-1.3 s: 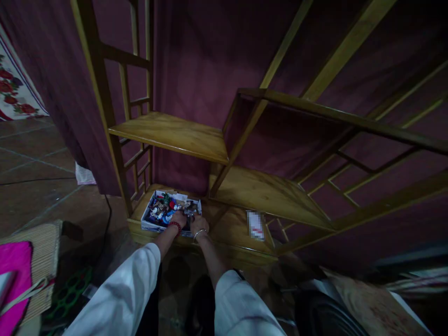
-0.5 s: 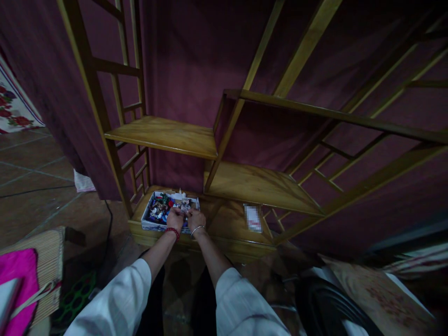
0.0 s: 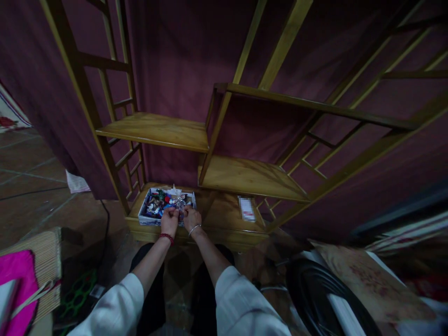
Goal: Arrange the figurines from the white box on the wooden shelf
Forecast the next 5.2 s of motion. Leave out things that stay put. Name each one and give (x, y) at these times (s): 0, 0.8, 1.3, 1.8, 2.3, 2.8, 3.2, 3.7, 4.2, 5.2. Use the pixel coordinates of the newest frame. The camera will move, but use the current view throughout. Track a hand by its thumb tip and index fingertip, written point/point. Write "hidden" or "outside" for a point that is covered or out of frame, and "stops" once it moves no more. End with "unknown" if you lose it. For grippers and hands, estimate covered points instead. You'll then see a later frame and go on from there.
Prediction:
clear crystal deer figurine: (180, 204) (182, 211) (183, 212) (186, 218) (188, 220) (189, 221) (193, 223) (197, 223) (199, 226) (202, 231)
left hand: (178, 210)/(175, 210) (179, 219)/(177, 218) (182, 224)/(177, 219) (187, 229)/(184, 220) (191, 229)/(187, 219) (192, 229)/(185, 216) (194, 232)/(190, 220) (190, 233)/(190, 221) (189, 235)/(193, 222) (190, 235)/(192, 229)
right hand: (185, 212)/(183, 211) (184, 219)/(183, 217) (187, 223)/(184, 220) (190, 229)/(189, 222) (192, 230)/(189, 224) (194, 230)/(189, 225) (196, 231)/(192, 225) (198, 232)/(195, 227) (199, 235)/(196, 230) (205, 241)/(201, 241)

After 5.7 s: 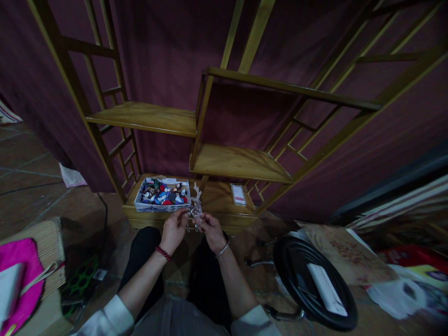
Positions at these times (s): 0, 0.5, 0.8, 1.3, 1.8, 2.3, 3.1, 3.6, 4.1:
clear crystal deer figurine: (195, 210) (194, 208) (197, 206) (205, 205) (222, 200) (246, 185) (283, 171) (310, 160) (349, 142)
left hand: (187, 215)/(189, 210) (188, 215)/(192, 217) (193, 218)/(194, 220) (202, 217)/(202, 217) (218, 214)/(217, 209) (242, 205)/(240, 203) (282, 194)/(282, 196) (311, 183)/(311, 189) (357, 158)/(332, 176)
right hand: (197, 219)/(198, 219) (197, 218)/(199, 220) (199, 218)/(201, 219) (206, 218)/(207, 216) (224, 213)/(225, 211) (248, 201)/(247, 199) (283, 189)/(279, 186) (308, 180)/(300, 176) (348, 165)/(330, 166)

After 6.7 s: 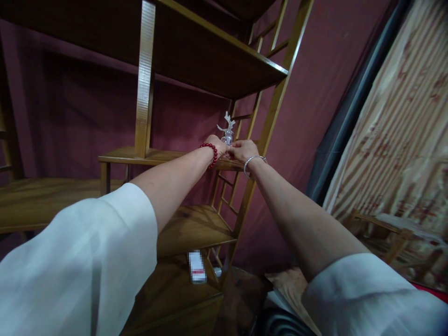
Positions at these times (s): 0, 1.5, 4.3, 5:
right hand: (225, 150)/(229, 150) (223, 154)/(227, 153) (236, 158)/(232, 157) (161, 264)/(159, 261)

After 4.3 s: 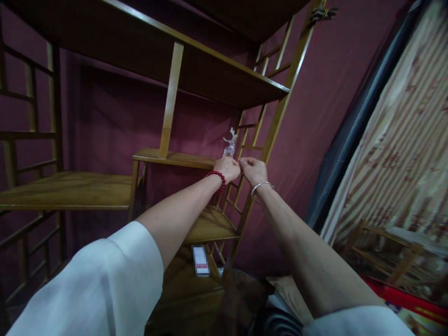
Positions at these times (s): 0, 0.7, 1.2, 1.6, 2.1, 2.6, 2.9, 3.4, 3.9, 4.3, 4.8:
dark green winged figurine: hidden (81, 273) (81, 273) (81, 273) (81, 273) (81, 273) (81, 273) (81, 273) (81, 273) (84, 270) (96, 265)
right hand: (242, 162)/(238, 161) (175, 247)/(173, 246) (113, 296)/(107, 292) (102, 300)/(94, 298) (105, 294)/(101, 296) (102, 299)/(99, 305) (101, 297)/(96, 297) (100, 298)/(96, 301) (101, 297)/(97, 300) (102, 294)/(97, 295) (107, 268)/(105, 270)

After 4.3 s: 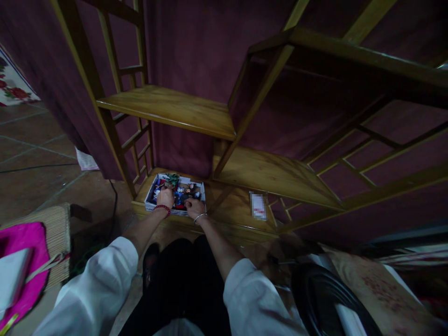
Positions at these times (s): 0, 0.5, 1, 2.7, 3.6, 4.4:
dark green winged figurine: (171, 183) (180, 183) (185, 184) (189, 195) (196, 200) (203, 206)
left hand: (170, 192)/(172, 188) (179, 197)/(180, 187) (179, 208)/(187, 194) (180, 190)/(182, 185) (191, 199)/(191, 198) (202, 206)/(199, 199)
right hand: (188, 204)/(184, 203) (191, 189)/(188, 189) (194, 183)/(187, 191) (192, 196)/(191, 199) (194, 206)/(197, 206) (206, 214)/(209, 225)

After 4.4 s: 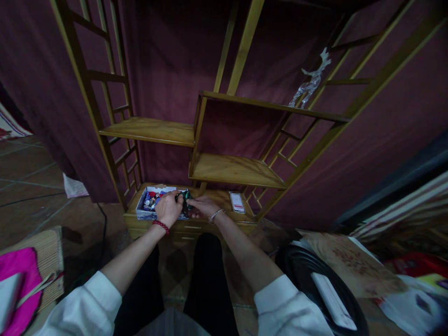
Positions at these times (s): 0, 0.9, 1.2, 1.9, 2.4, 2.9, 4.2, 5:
dark green winged figurine: (184, 200) (196, 202) (200, 202) (207, 199) (212, 197) (216, 191) (255, 165) (317, 135)
left hand: (181, 195)/(179, 193) (191, 200)/(191, 194) (196, 208)/(195, 194) (206, 207)/(201, 190) (209, 204)/(207, 189) (212, 196)/(207, 184) (250, 171)/(243, 160) (313, 157)/(319, 140)
right hand: (185, 201)/(188, 209) (201, 199)/(202, 203) (205, 198)/(207, 203) (214, 196)/(215, 198) (219, 193)/(219, 198) (230, 191)/(228, 197) (258, 185)/(256, 180) (319, 164)/(318, 161)

